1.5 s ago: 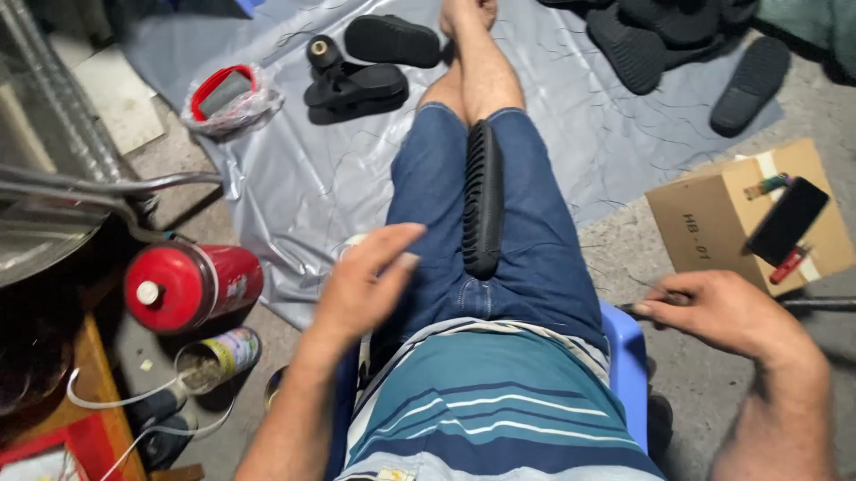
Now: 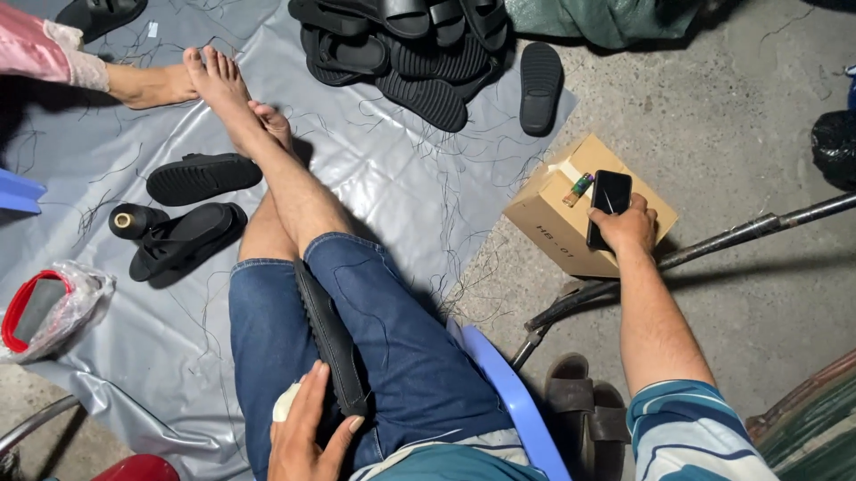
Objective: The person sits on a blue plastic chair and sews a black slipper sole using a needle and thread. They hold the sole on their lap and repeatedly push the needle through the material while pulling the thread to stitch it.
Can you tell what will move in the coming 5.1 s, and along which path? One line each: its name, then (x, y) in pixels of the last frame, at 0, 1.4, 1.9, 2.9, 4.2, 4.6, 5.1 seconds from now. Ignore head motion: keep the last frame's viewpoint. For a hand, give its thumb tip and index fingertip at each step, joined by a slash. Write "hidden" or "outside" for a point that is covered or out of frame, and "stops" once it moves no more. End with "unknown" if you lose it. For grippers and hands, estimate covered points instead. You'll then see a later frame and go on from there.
black slipper with ribbed sole: (330, 337) (331, 336) (329, 339) (265, 359) (274, 355) (267, 370) (266, 372)
sewing needle awl: hidden hidden hidden (313, 389) (425, 259) (355, 422) (322, 419)
left hand: (357, 422)/(324, 366) (354, 422)/(323, 368) (362, 417)/(331, 365) (326, 435)/(292, 390) (328, 434)/(301, 387) (323, 440)/(297, 405) (325, 438)/(309, 426)
right hand: (591, 210)/(635, 198) (596, 216)/(642, 200) (370, 416)/(353, 375) (309, 393)/(305, 392) (414, 281)/(428, 266) (358, 430)/(349, 421) (346, 427)/(320, 417)

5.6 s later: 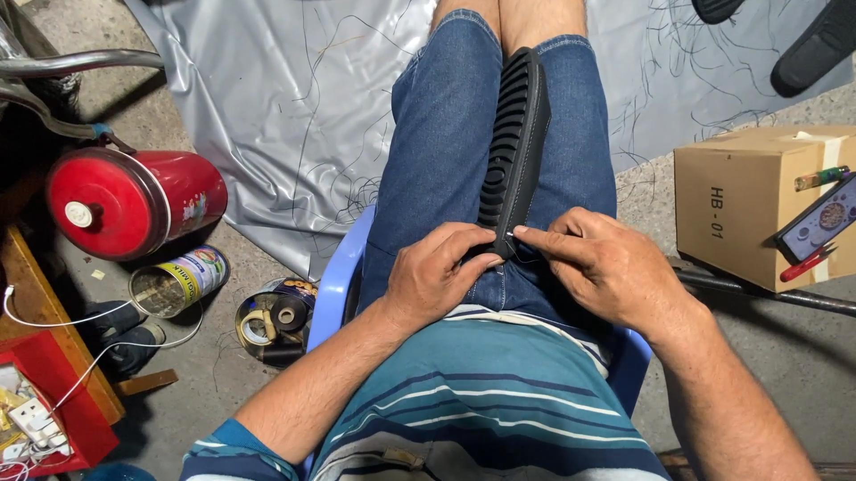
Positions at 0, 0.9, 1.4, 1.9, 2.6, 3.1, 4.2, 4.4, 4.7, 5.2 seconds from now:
black slipper with ribbed sole: (514, 154) (514, 150) (514, 136) (521, 147) (524, 148) (527, 140) (527, 146) (529, 148) (524, 153) (525, 155)
sewing needle awl: (519, 237) (519, 238) (512, 226) (516, 227) (543, 239) (563, 248) hidden hidden (538, 271) (549, 238)
left hand: (497, 257)/(495, 234) (493, 254)/(500, 236) (495, 246)/(500, 228) (465, 264)/(469, 260) (488, 241)/(534, 213) (529, 246)/(538, 234) (500, 261)/(506, 256) (501, 266)/(507, 258) (500, 265)/(509, 259) (486, 260)/(499, 218)
right hand: (549, 258)/(522, 238) (542, 246)/(519, 234) (525, 233)/(515, 220) (538, 241)/(533, 234) (569, 281)/(537, 229) (591, 272)/(563, 224) (736, 214)/(726, 207) (745, 205)/(737, 186) (528, 272)/(524, 262) (531, 228)/(526, 222)

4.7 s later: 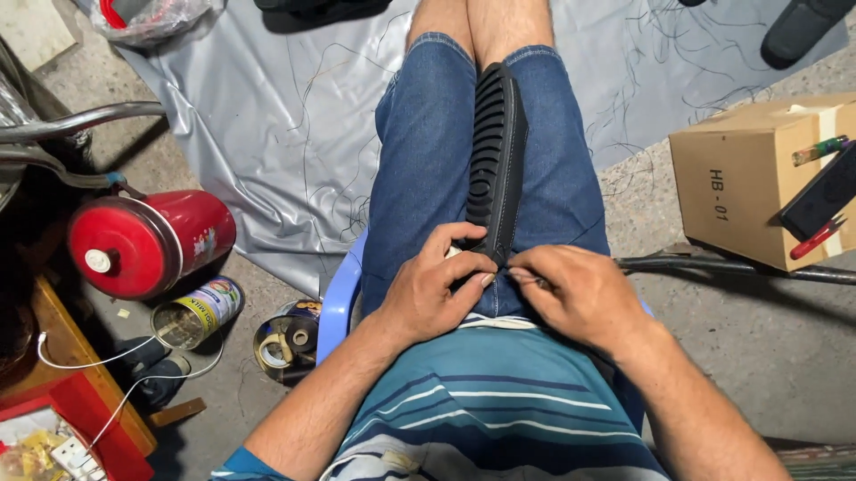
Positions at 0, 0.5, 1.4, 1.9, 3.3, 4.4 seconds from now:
sewing needle awl: (524, 275) (528, 242) (525, 251) (509, 242) (505, 233) hidden
left hand: (485, 273)/(492, 267) (469, 270)/(477, 228) (460, 257)/(481, 235) (444, 243)/(437, 219) (484, 252)/(487, 236) (460, 250)/(506, 213)
right hand: (515, 277)/(509, 268) (511, 234)/(505, 229) (506, 243)/(503, 237) (541, 263)/(504, 229) (512, 240)/(501, 227) (540, 259)/(513, 231)

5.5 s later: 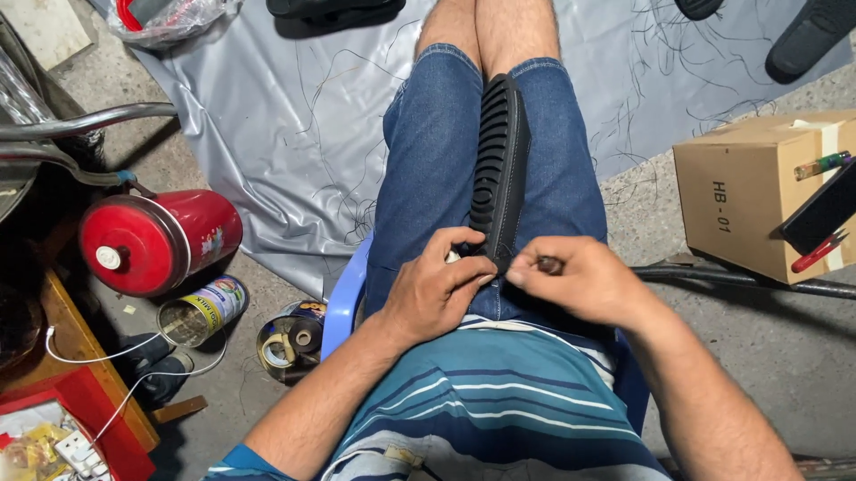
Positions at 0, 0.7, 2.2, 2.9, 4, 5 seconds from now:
sewing needle awl: (543, 265) (535, 237) (506, 239) hidden (503, 233) (551, 237)
left hand: (483, 278)/(492, 271) (464, 347)/(490, 357) (488, 264)/(479, 240) (485, 262)/(487, 246) (465, 239)/(472, 218) (507, 237)/(511, 228)
right hand: (526, 272)/(524, 269) (528, 236)/(520, 226) (546, 248)/(504, 231) (531, 258)/(505, 234) (515, 251)/(505, 236) (531, 246)/(520, 219)

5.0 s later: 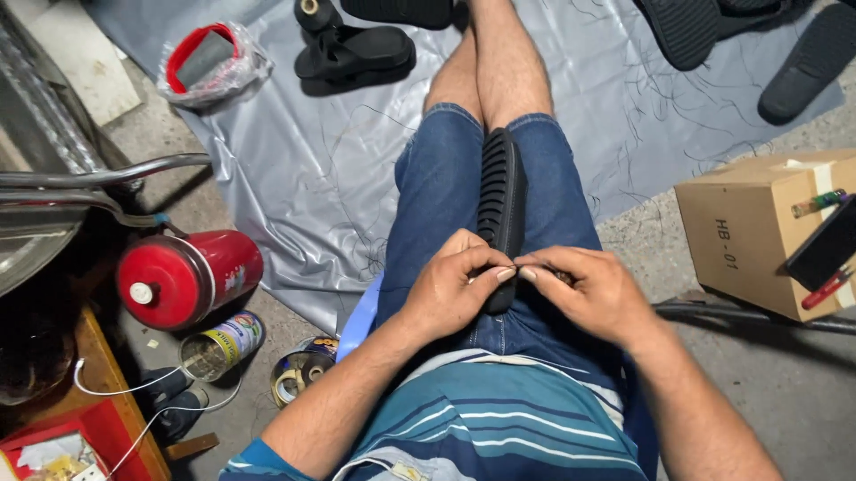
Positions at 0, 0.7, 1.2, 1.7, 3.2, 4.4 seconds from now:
sewing needle awl: (548, 273) (777, 184) (539, 262) (538, 275) (502, 267) hidden
left hand: (508, 273)/(512, 265) (480, 298)/(488, 283) (467, 326)/(488, 331) (447, 284)/(470, 262) (485, 286)/(484, 269) (461, 278)/(506, 246)
right hand: (530, 282)/(520, 257) (706, 176)/(705, 171) (522, 262)/(514, 256) (517, 285)/(511, 265) (520, 276)/(500, 264) (538, 289)/(513, 264)

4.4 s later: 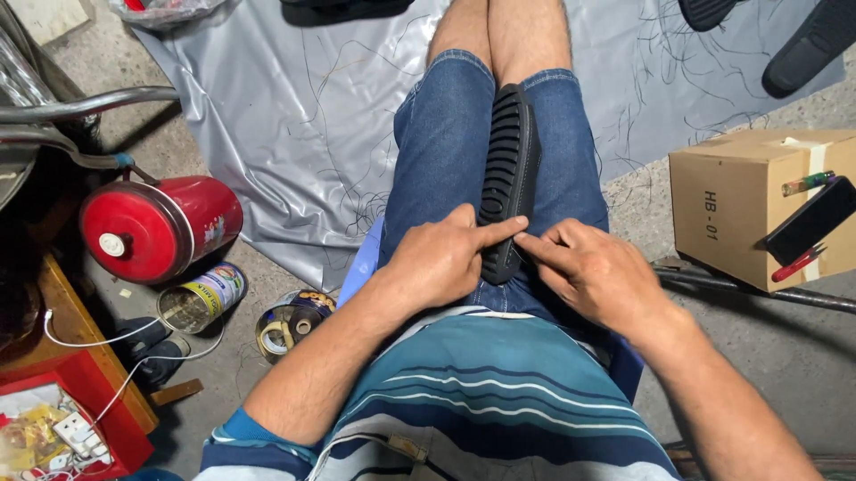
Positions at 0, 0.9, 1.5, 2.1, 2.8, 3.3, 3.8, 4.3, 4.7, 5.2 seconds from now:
sewing needle awl: hidden (539, 255) (542, 241) (549, 232) (521, 230) (521, 233) (521, 235) (520, 238) (515, 229) hidden
left hand: (472, 251)/(520, 221) (494, 274)/(503, 262) (476, 272)/(488, 265) (471, 256)/(495, 229) (502, 264)/(504, 228) (503, 257)/(502, 236) (502, 258)/(502, 234) (450, 260)/(455, 252) (487, 234)/(490, 209) (515, 253)/(528, 209)
right hand: (546, 265)/(524, 239) (519, 266)/(534, 271) (539, 244)/(536, 235) (528, 234)/(529, 227) (556, 242)/(524, 228) (552, 248)/(517, 233) (525, 237)/(514, 227) (532, 242)/(520, 232) (527, 241)/(520, 229) (608, 253)/(568, 213)

